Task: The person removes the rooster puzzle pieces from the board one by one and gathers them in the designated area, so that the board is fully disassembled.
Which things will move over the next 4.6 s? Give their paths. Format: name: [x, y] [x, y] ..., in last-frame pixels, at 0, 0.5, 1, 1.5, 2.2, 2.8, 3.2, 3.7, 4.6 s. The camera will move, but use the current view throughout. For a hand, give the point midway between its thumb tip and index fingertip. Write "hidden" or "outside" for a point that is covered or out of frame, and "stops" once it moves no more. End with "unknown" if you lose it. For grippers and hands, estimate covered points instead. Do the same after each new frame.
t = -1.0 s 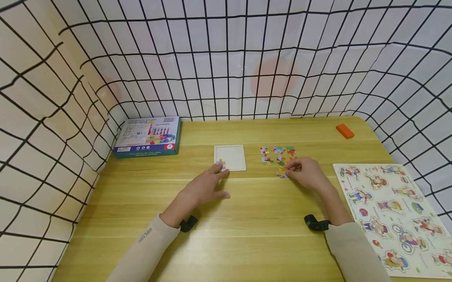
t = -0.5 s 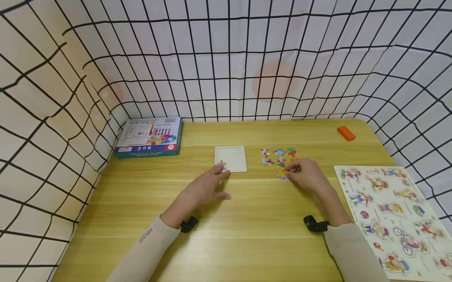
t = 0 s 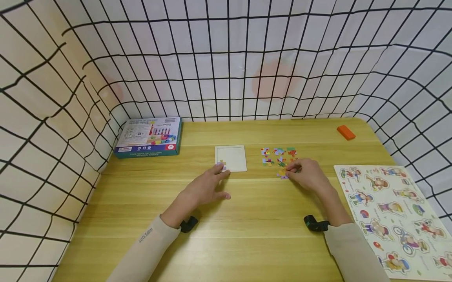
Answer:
right hand: [289, 172] [288, 165] [266, 159] [249, 158] [232, 163] [229, 163] stops

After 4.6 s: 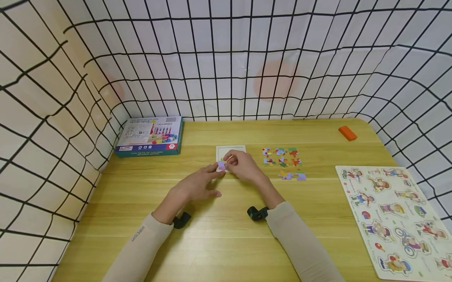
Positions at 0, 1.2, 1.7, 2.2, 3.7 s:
purple and yellow puzzle piece: [222, 165] [226, 163] [243, 162] [256, 165] hidden
right hand: [228, 163] [232, 161] [249, 160] [262, 162] unknown

